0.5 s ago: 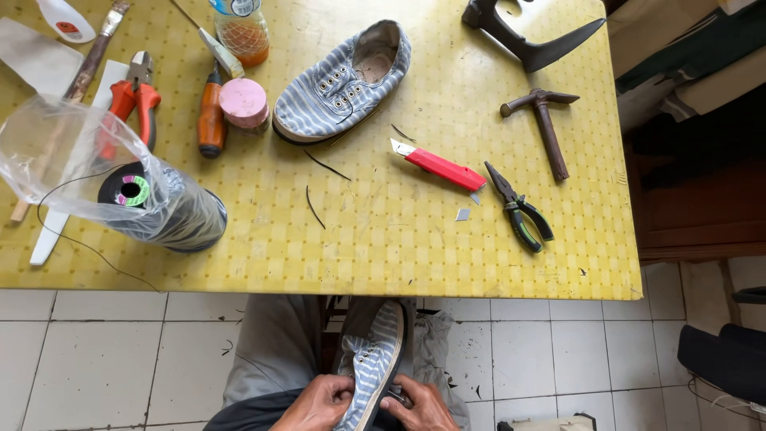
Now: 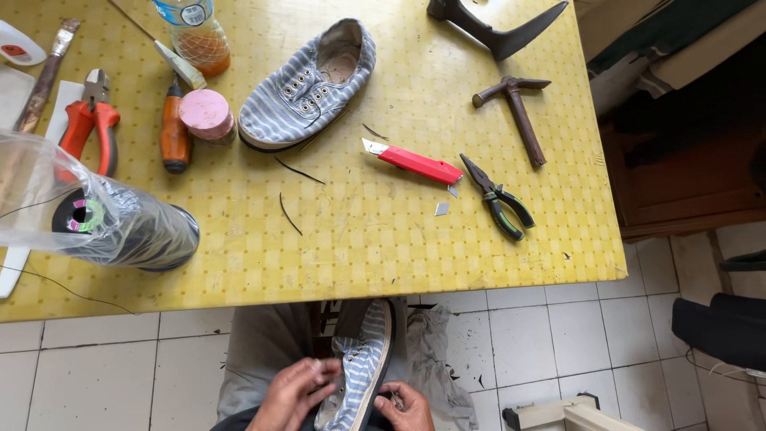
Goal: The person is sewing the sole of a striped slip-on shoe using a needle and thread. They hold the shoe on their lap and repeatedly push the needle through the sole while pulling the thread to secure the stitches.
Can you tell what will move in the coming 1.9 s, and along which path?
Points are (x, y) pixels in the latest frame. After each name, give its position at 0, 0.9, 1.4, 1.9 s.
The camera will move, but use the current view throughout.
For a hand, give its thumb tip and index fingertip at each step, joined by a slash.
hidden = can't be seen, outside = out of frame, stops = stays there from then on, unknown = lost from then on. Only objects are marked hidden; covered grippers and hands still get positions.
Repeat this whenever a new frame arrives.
wooden-handled stitching awl needle: (396, 401) (377, 395) (383, 407) (402, 396)
left hand: (320, 365)/(316, 383) (360, 372)/(337, 376) (350, 371)/(338, 395) (352, 371)/(332, 388)
right hand: (375, 397)/(379, 392) (356, 390)/(380, 348) (358, 398)/(363, 385) (391, 392)/(387, 380)

